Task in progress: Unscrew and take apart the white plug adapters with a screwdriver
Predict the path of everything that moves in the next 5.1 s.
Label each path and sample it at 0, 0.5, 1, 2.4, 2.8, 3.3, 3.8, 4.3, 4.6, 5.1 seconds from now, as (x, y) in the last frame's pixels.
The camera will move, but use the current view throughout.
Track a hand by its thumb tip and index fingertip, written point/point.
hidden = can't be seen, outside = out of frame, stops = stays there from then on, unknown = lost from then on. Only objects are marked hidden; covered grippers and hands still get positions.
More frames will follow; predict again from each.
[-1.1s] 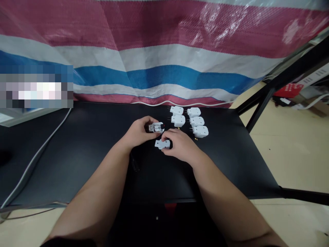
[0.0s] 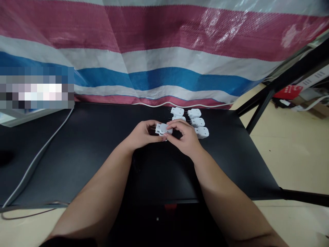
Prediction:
white plug adapter body with prongs: (162, 130) (162, 131) (162, 130) (163, 129) (164, 129) (165, 128) (165, 128) (169, 131) (178, 133) (181, 133)
white plug adapter cover: (163, 128) (163, 129) (163, 128) (163, 127) (164, 127) (165, 127) (165, 127) (169, 130) (178, 132) (181, 130)
left hand: (166, 142)/(166, 129) (166, 139)/(166, 128) (166, 137)/(166, 126) (165, 138)/(166, 121) (165, 135)/(165, 121) (162, 125)/(160, 123) (162, 124)/(159, 123) (166, 128)/(164, 126) (173, 133)/(173, 129) (169, 128)/(169, 127)
right hand: (166, 133)/(167, 130) (166, 135)/(166, 131) (165, 133)/(165, 129) (167, 127)/(167, 125) (166, 127)/(169, 125) (166, 129)/(169, 123) (166, 127)/(168, 124) (189, 115)/(187, 120) stops

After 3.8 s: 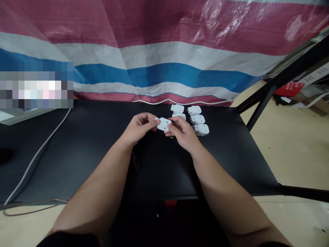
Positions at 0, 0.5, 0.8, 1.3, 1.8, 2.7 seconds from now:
white plug adapter body with prongs: (164, 126) (168, 129) (178, 131) (180, 130) stops
white plug adapter cover: (164, 124) (168, 127) (178, 129) (180, 128) stops
left hand: (161, 121)/(159, 120) (166, 126)/(163, 124) (173, 130)/(173, 127) (169, 125)/(169, 124) (165, 143)/(174, 139) (174, 144)/(181, 141)
right hand: (166, 124)/(168, 122) (189, 113)/(186, 118) (189, 113)/(186, 117) (188, 114)/(185, 118) (186, 114)/(184, 119) (183, 117)/(182, 121)

